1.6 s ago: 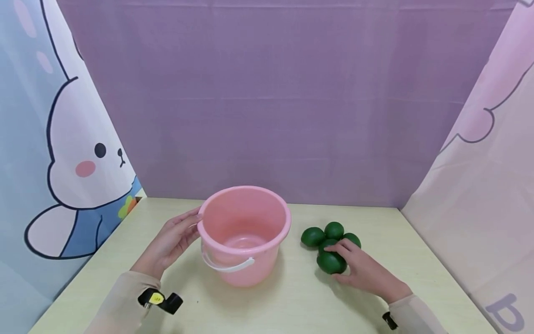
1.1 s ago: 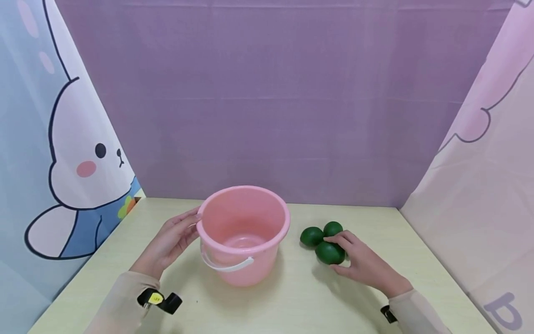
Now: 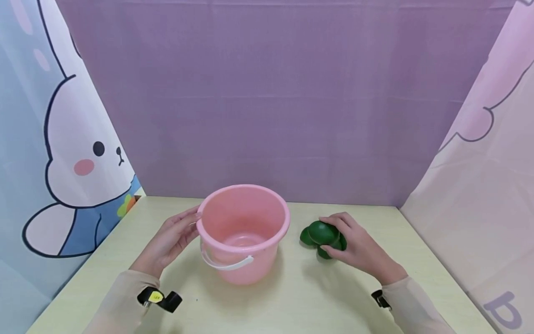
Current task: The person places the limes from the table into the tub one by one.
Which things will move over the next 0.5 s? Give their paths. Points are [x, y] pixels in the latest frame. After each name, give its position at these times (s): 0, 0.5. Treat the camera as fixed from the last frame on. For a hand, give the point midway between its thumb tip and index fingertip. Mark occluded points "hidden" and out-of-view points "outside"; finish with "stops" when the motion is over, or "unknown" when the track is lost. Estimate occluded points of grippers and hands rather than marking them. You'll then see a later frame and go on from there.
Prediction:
green lime: [323, 233] [318, 223]

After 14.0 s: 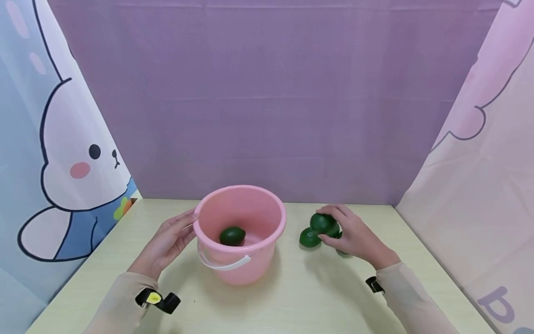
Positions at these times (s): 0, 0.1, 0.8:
green lime: [322, 223] [321, 222] [316, 213]
right hand: [318, 227] [317, 226] [312, 216]

